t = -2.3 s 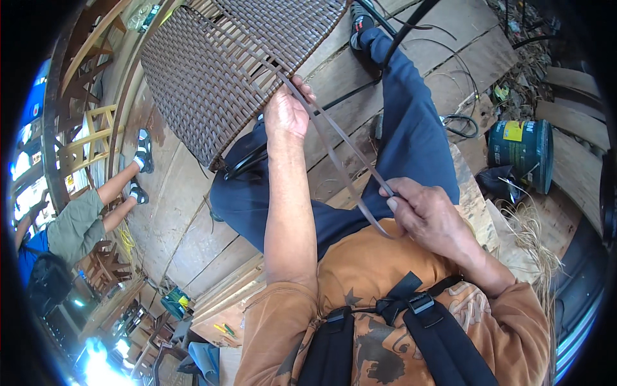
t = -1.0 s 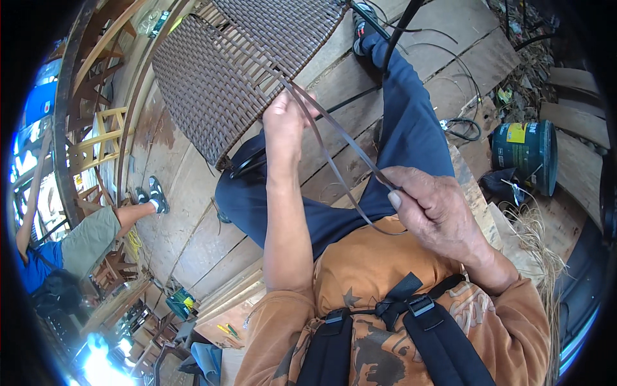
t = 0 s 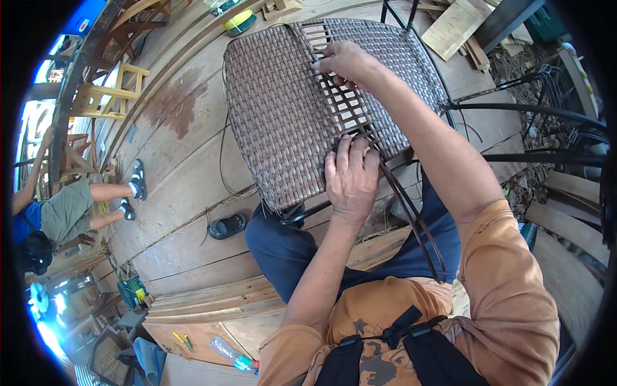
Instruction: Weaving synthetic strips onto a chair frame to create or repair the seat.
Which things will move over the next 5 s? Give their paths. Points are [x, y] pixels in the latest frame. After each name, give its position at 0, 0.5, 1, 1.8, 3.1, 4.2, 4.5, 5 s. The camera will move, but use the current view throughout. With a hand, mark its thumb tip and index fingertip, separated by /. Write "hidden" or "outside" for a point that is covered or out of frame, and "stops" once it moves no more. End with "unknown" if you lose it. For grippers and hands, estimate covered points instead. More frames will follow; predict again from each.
black metal chair with brown woven seat: [333, 101] [333, 101] [333, 101] [333, 101] [284, 187] [287, 179] [289, 182] [291, 182]
long brown synthetic weaving strip: [397, 193] [364, 133] [343, 101] hidden hidden [327, 157] [293, 201] [294, 164]
left hand: [368, 164]/[370, 154] [374, 167]/[374, 157] [375, 172]/[374, 159] [363, 189]/[361, 183] [244, 216]/[255, 200] [239, 244]/[252, 228] [246, 241]/[262, 228] [248, 237]/[261, 228]
right hand: [317, 68]/[323, 70] outside/[282, 7] outside [553, 187]/[546, 166] [284, 371]/[277, 353] [377, 147]/[373, 133] [330, 186]/[324, 193] [309, 149]/[327, 154]

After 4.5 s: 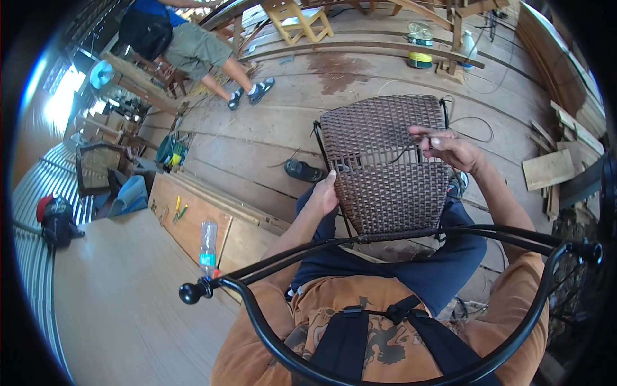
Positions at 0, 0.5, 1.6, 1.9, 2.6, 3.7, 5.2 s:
black metal chair with brown woven seat: [388, 164] [389, 165] [387, 162] [387, 162] [387, 162] [397, 136] [382, 146]
long brown synthetic weaving strip: [403, 152] [408, 147] [417, 159] [409, 163] [463, 158] hidden [434, 203]
left hand: [333, 170]/[348, 173] [336, 169]/[346, 174] [375, 167]/[387, 163] [352, 169]/[365, 168] [241, 232]/[280, 250] [228, 110]/[241, 114] [364, 188]/[360, 165]
right hand: [434, 148]/[426, 154] [427, 140]/[431, 154] [434, 148]/[442, 163] [435, 147]/[442, 163] [549, 208]/[517, 201] [436, 227]/[419, 221] [451, 220]/[454, 227]

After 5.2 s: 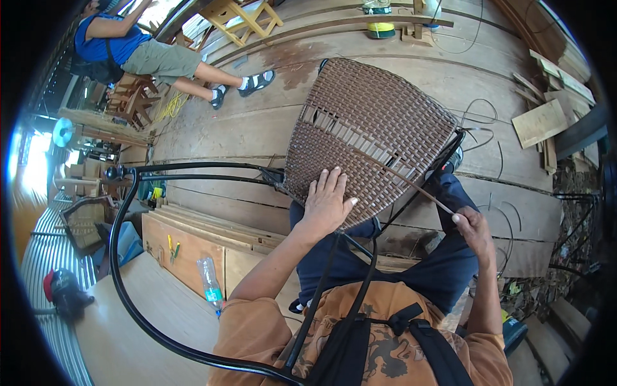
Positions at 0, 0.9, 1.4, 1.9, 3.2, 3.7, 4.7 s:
long brown synthetic weaving strip: [432, 198] [331, 114] [376, 200] [406, 67] [420, 170] [431, 208] [480, 170]
left hand: [352, 198]/[342, 173] [322, 33]/[343, 8] [430, 163]/[431, 171] [324, 122]/[327, 132] [331, 108]/[313, 106] [425, 209]/[416, 196] [214, 25]/[213, 40]

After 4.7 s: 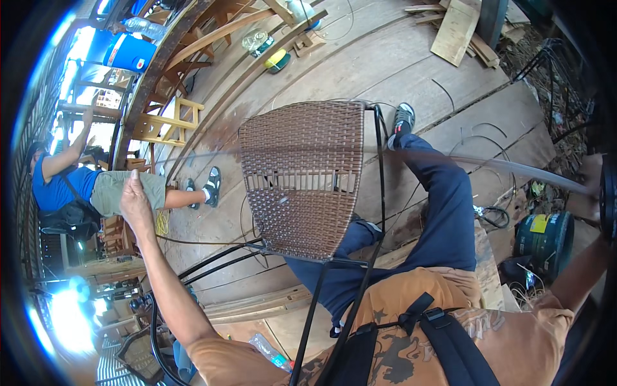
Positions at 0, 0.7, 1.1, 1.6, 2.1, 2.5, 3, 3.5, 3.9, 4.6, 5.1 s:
long brown synthetic weaving strip: [376, 150] [382, 139] [392, 207] [374, 230] [361, 202] [310, 196] [298, 194] [301, 190] [298, 190] [304, 187] [302, 186]
left hand: [134, 180]/[142, 187] [205, 174]/[208, 175] [379, 210]/[371, 203] [359, 233]/[355, 228] [351, 218]/[351, 215] [287, 201]/[284, 206] [288, 198]/[287, 200] [292, 193]/[291, 196] [292, 190]/[290, 194] [297, 189]/[294, 190] [297, 188]/[295, 189]
right hand: [565, 195]/[564, 181] [557, 170]/[551, 176] [401, 214]/[403, 209] [393, 224]/[396, 223] [371, 200]/[373, 200] [332, 194]/[337, 192] [312, 191]/[314, 191] [315, 182]/[316, 180] [328, 189]/[317, 179] [327, 185]/[327, 181] [321, 182]/[326, 179]

